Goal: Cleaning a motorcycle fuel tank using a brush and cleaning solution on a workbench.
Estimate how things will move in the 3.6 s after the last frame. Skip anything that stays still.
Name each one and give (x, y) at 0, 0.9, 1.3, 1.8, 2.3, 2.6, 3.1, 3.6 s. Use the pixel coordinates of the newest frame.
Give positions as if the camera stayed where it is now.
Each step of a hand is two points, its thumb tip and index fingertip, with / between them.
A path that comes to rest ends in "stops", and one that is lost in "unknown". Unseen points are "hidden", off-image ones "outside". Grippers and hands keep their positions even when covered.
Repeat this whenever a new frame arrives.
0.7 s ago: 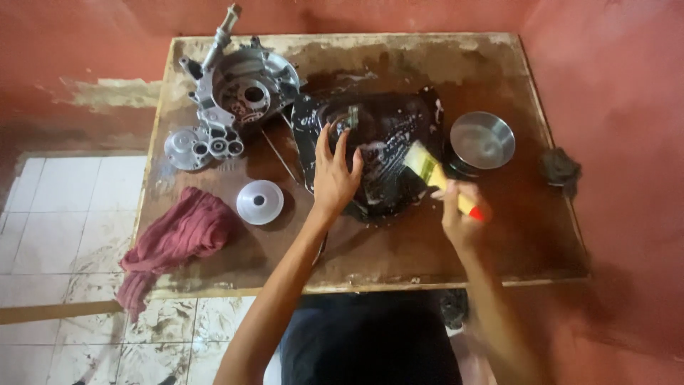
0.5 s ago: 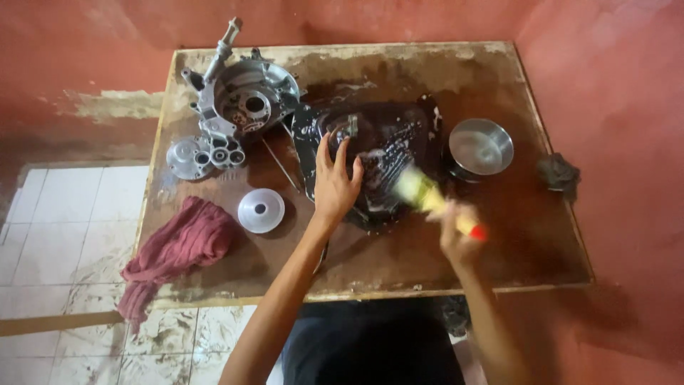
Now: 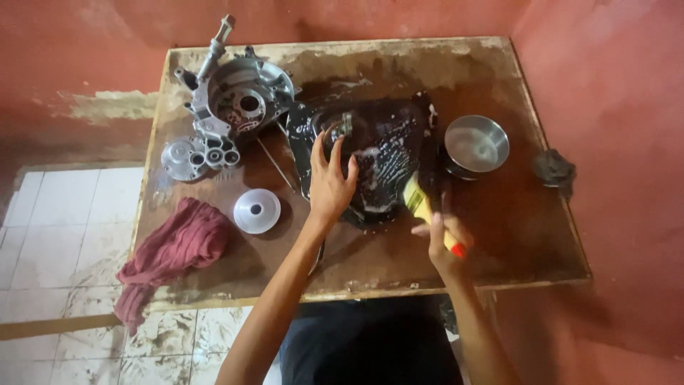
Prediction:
yellow paintbrush with red tip: (431, 215) (453, 203) (440, 187) (449, 168) (456, 152) (449, 169) (406, 158) (407, 118)
right hand: (434, 216)/(430, 225) (462, 195)/(451, 201) (442, 180)/(438, 191) (449, 165)/(445, 172) (460, 144)/(454, 152) (452, 163)/(448, 171) (406, 159)/(411, 165) (403, 119)/(406, 125)

